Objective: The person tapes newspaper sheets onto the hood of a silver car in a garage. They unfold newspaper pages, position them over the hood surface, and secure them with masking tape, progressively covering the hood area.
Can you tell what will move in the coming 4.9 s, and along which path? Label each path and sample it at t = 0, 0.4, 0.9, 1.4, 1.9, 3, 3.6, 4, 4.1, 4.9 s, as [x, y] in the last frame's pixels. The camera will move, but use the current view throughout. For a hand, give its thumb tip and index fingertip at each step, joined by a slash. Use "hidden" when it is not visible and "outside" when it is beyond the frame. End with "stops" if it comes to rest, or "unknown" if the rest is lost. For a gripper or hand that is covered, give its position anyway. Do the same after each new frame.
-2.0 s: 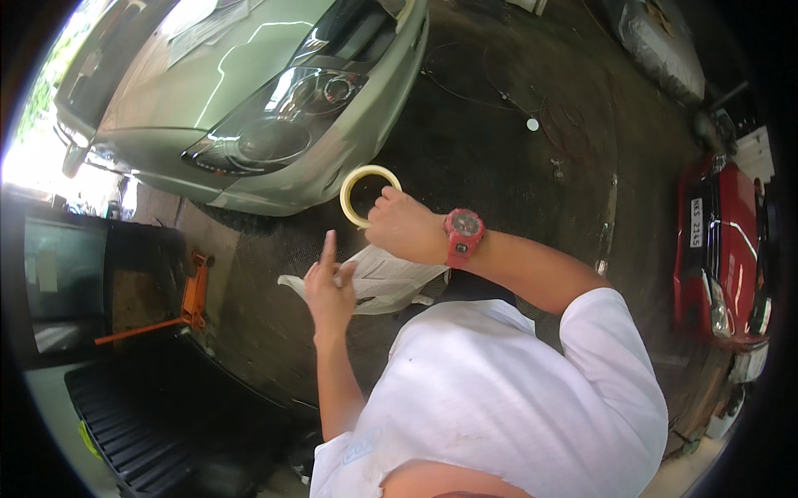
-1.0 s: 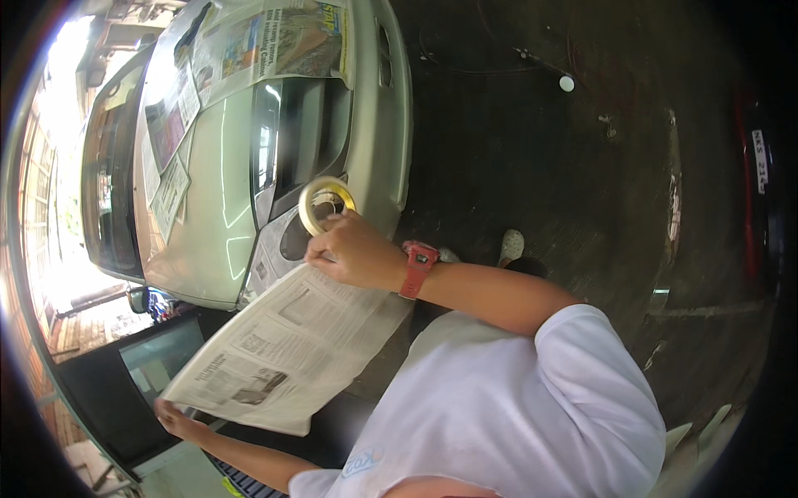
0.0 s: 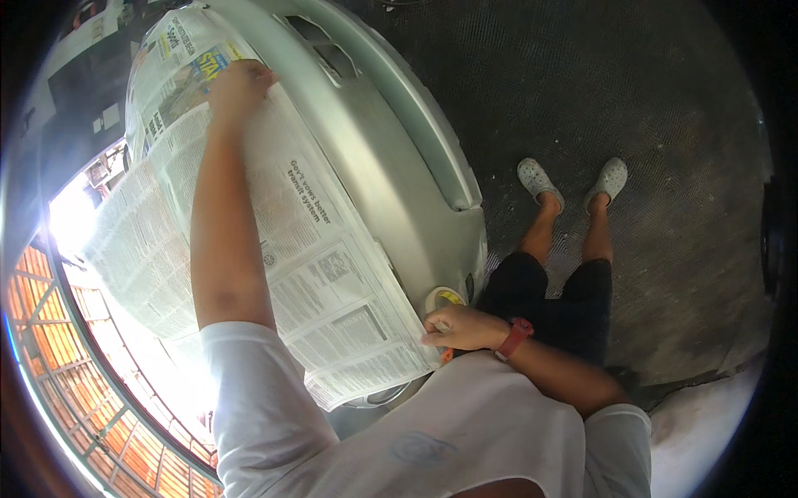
black-and-white newspaper sheet: [268, 261] [278, 256] [281, 251] [273, 251] [275, 252] [284, 259] [285, 261] [280, 256] stops
left hand: [273, 75]/[265, 74] [270, 79]/[263, 79] [261, 72]/[257, 67] [256, 94]/[268, 86] [262, 132]/[289, 117] [295, 216]/[330, 186] [314, 231]/[344, 206] [320, 242]/[350, 218] [317, 242]/[349, 218] [326, 258]/[357, 236]
right hand: [422, 342]/[436, 342] [428, 340]/[442, 339] [426, 345]/[438, 340] [423, 343]/[434, 339] [431, 336]/[437, 335] [424, 353]/[432, 354] [429, 332]/[434, 338] [416, 351]/[426, 354] [412, 352]/[425, 355] [410, 346]/[419, 347]

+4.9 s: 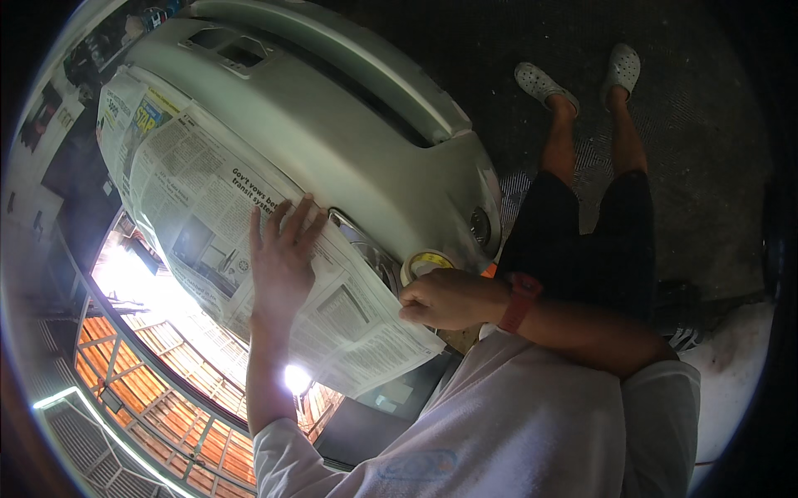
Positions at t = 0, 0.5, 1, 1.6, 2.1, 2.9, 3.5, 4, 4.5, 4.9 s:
roll of masking tape: [428, 270] [428, 264] [440, 246] [455, 253] [459, 267] [475, 269] [651, 143] hidden outside [134, 137]
black-and-white newspaper sheet: [247, 255] [246, 255] [252, 256] [252, 258] [260, 260] [261, 257] [278, 245] [237, 299] [235, 259] [223, 260]
left hand: [298, 243]/[321, 212] [296, 233]/[314, 212] [315, 233]/[327, 214] [330, 213]/[333, 211] [341, 219]/[344, 209] [418, 299]/[418, 271] [456, 313]/[451, 283] [239, 190]/[193, 185] [206, 251]/[198, 254] [163, 223]/[155, 224]
right hand: [402, 313]/[417, 310] [402, 311]/[418, 308] [410, 298]/[422, 297] [413, 281]/[423, 280] [416, 287]/[423, 283] [421, 297]/[441, 294] [606, 154]/[610, 164] unknown

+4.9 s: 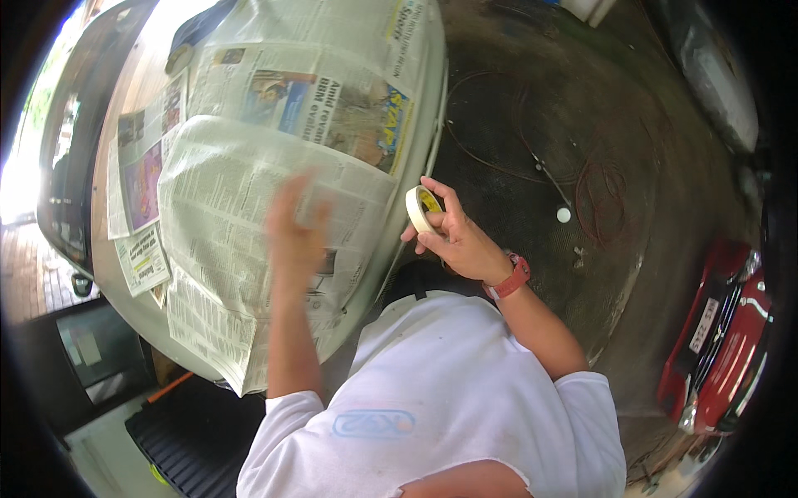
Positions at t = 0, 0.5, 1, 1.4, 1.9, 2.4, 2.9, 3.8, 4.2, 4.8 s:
roll of masking tape: [424, 209] [404, 201] [415, 182] [414, 201] [417, 201] [405, 196] [405, 203] [503, 206] [496, 176] [443, 189]
left hand: [316, 198]/[300, 170] [396, 211]/[385, 200] [416, 197]/[399, 185] [391, 198]/[387, 202] [305, 146]/[297, 151] [272, 145]/[263, 154] [372, 176]/[326, 165] [389, 180]/[335, 176] [403, 176]/[353, 168] [308, 226]/[277, 223]
right hand: [424, 236]/[425, 183] [401, 226]/[390, 170] [416, 210]/[406, 147] [418, 217]/[393, 172] [401, 195]/[405, 205] [374, 187]/[385, 196] [389, 189]/[388, 197] [489, 187]/[487, 198] [485, 166]/[480, 169] [452, 200]/[423, 168]

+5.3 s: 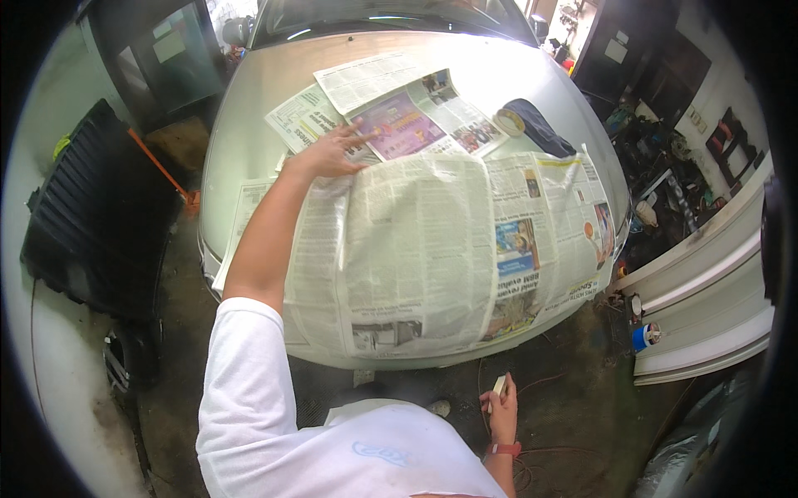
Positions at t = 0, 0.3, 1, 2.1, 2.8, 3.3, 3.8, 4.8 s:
roll of masking tape: [499, 390] [470, 394] [463, 304] [530, 391] [510, 368] [419, 355] [354, 350] [291, 430]
folded Business newspaper section: [305, 121] [310, 116] [320, 107] [320, 107] [320, 107] [320, 107] [320, 107] hidden
right hand: [491, 393]/[506, 374] [464, 395]/[482, 381] [449, 329]/[481, 286] [531, 385]/[523, 389] [504, 377]/[529, 347] [420, 351]/[415, 337] [349, 358]/[349, 354] [281, 438]/[316, 422]

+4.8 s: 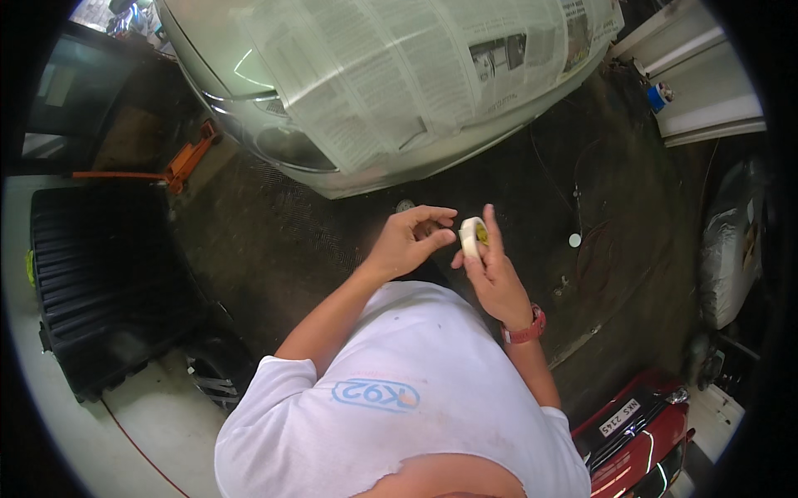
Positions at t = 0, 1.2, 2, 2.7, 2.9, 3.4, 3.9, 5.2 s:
roll of masking tape: [474, 238] [458, 192] [461, 214] [398, 157] [379, 134] [347, 122] [336, 117] [492, 354]
black-and-white newspaper sheet: [411, 68] [411, 68] [448, 46] [446, 39] [446, 30] [460, 21] [448, 5] [415, 47]
left hand: [446, 229]/[448, 214] [387, 176]/[385, 174] [381, 145]/[370, 153] [374, 149]/[375, 160] [376, 152]/[375, 164] [384, 150]/[387, 148] [368, 153]/[382, 145] outside
right hand: [469, 256]/[494, 207] [432, 209]/[441, 213] [438, 228]/[449, 228] [378, 184]/[387, 180] [367, 174]/[367, 168] [370, 159]/[349, 155] [356, 154]/[337, 146] [476, 345]/[478, 347]

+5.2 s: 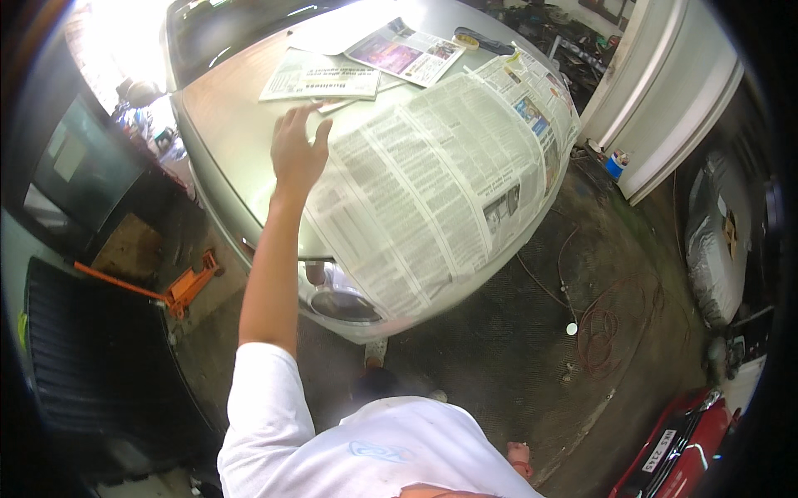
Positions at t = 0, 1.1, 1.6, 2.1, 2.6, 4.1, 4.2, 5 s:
roll of masking tape: [522, 447] [494, 420] [628, 268] [609, 322] [592, 358] [542, 378] stops
newspaper with purple advert: [393, 47] outside [547, 121] [561, 380] [567, 392] [550, 363] [550, 364] [544, 365]
left hand: [327, 124]/[317, 107] [335, 1]/[334, 2] outside/[359, 17] [557, 303]/[551, 264] [590, 357]/[572, 343] [521, 358]/[509, 362] [525, 359]/[512, 364] [519, 351]/[524, 361]
right hand: [506, 444]/[507, 446] [477, 413]/[484, 412] [594, 284]/[614, 233] [597, 341]/[596, 334] [567, 365]/[565, 356] [518, 371]/[528, 361] [519, 371]/[529, 361] [525, 372]/[533, 357]

